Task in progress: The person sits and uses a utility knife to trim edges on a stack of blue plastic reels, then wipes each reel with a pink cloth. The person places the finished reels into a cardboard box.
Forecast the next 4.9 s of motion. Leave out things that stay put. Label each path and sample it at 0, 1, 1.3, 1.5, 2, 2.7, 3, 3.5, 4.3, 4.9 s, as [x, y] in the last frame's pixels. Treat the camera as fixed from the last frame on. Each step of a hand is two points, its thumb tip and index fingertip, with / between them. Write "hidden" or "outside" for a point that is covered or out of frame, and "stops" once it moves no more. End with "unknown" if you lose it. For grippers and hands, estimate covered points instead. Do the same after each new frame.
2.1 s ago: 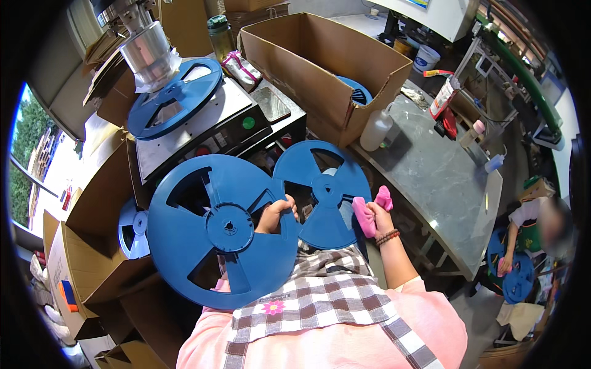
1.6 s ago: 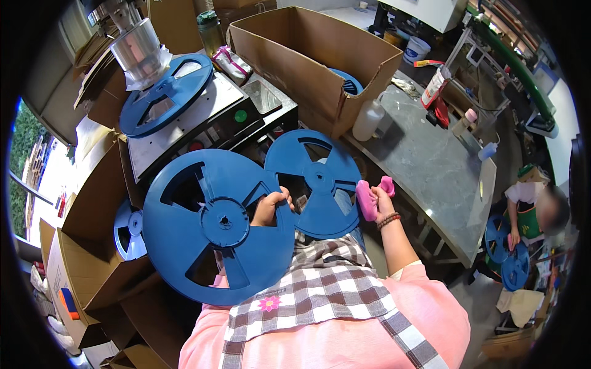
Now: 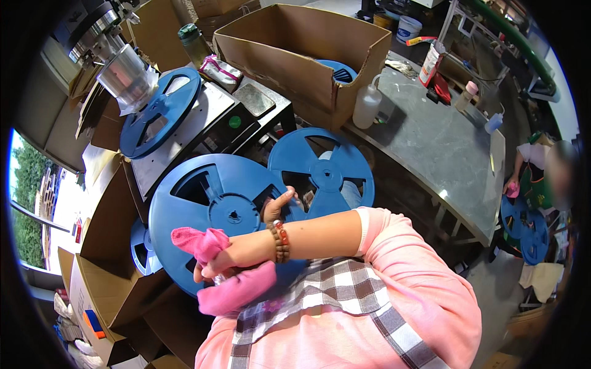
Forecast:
pink cloth: [226, 277] [349, 132] [325, 151] [327, 222] [329, 160] [321, 120] [289, 166] [308, 179] [342, 158] [370, 184]
blue plastic reel: [233, 217] [228, 219] [228, 221] [230, 220] [232, 220] [234, 230] [234, 231] [237, 227] stops
right hand: [207, 274]/[202, 277] [348, 131]/[351, 125] [323, 156]/[330, 145] [327, 216]/[326, 207] [327, 164]/[334, 154] [320, 122]/[330, 113] [290, 174]/[288, 153] [304, 181]/[303, 165] [335, 163]/[338, 154] [371, 173]/[368, 177]

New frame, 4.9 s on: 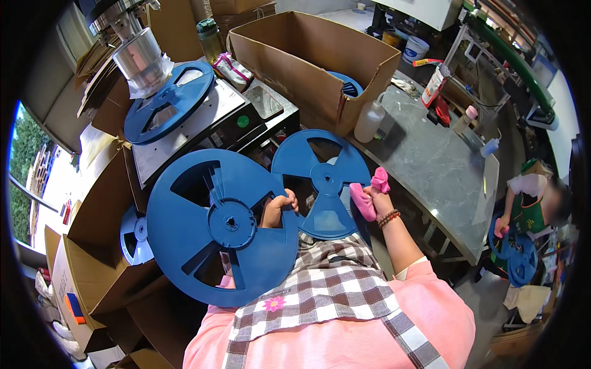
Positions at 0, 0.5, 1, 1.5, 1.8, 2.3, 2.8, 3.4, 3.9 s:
pink cloth: [367, 196] [403, 180] [419, 239] [312, 212] [348, 149] [311, 211] [376, 169] [342, 182] [306, 131]
stack of blue plastic reels: [229, 224] [230, 224] [214, 229] [229, 221] [229, 221] [228, 220] [232, 219] [230, 222] [232, 223]
blue plastic reel: [326, 179] [334, 168] [253, 212] [236, 217] [234, 217] [234, 217] [237, 216] [236, 220] [238, 221]
left hand: [288, 200]/[291, 201] [289, 198]/[295, 196] [285, 186]/[293, 195] [285, 190]/[284, 201] [286, 195]/[285, 202] stops
right hand: [368, 186]/[365, 189] [416, 160]/[402, 157] [432, 215]/[425, 230] [307, 218]/[308, 200] [346, 148]/[353, 143] [308, 214]/[311, 197] [371, 171]/[375, 164] [338, 188]/[344, 176] [305, 134]/[312, 127]

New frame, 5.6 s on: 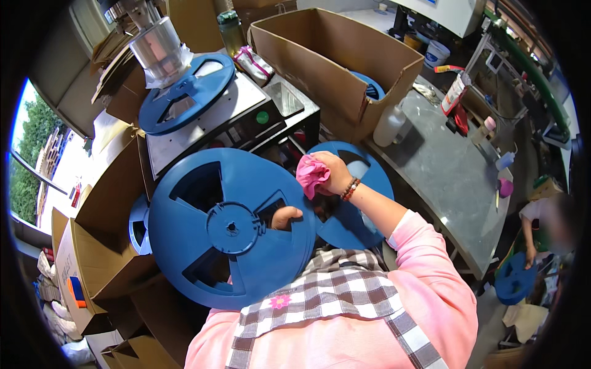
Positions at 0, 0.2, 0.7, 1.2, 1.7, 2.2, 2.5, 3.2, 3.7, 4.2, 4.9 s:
pink cloth: [311, 173] [318, 207] [405, 192] [402, 153] [406, 149] stops
stack of blue plastic reels: [230, 228] [232, 230] [240, 225] [245, 218] [249, 204] [345, 179] [344, 182] [363, 190] [409, 203] [424, 45] [355, 40]
blue plastic reel: [232, 226] [230, 229] [235, 224] [247, 221] hidden hidden hidden hidden hidden hidden hidden
left hand: [298, 212]/[309, 193] [295, 213]/[310, 199] [300, 211]/[311, 196] [298, 211]/[300, 205] [294, 199]/[288, 190] [286, 182]/[275, 173] [281, 179]/[270, 166] [295, 212]/[285, 202] [335, 205]/[336, 187] [350, 185]/[345, 151] [300, 188]/[297, 177]
right hand: [308, 175]/[309, 162] [314, 209]/[313, 197] [406, 182]/[400, 179] [409, 150]/[403, 152] [394, 175]/[372, 179] [408, 182]/[376, 179] [396, 204]/[373, 198] [378, 192]/[388, 184] [418, 195]/[421, 188] [473, 24]/[477, 22] [354, 30]/[350, 27]

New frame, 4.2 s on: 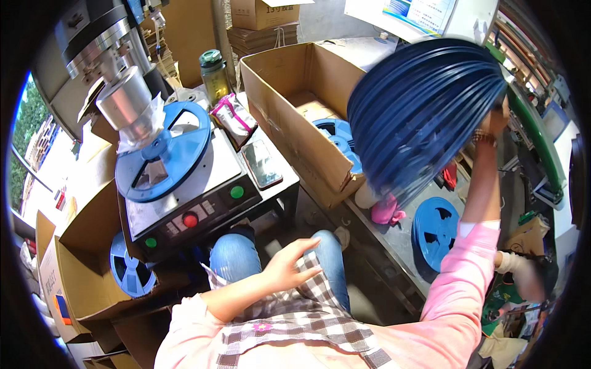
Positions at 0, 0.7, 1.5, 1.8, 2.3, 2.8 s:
stack of blue plastic reels: [425, 115] [348, 102] [337, 134] [336, 134] [334, 134] [339, 136]
left hand: [318, 271]/[317, 239] [271, 266]/[268, 253] [275, 263]/[271, 250] [277, 267]/[273, 254] [277, 265]/[273, 252] [295, 267]/[290, 250]
right hand: [486, 92]/[490, 88] [349, 77]/[346, 72] [323, 122]/[316, 116] [322, 120]/[315, 112] [325, 125]/[319, 110] [338, 52]/[329, 55]

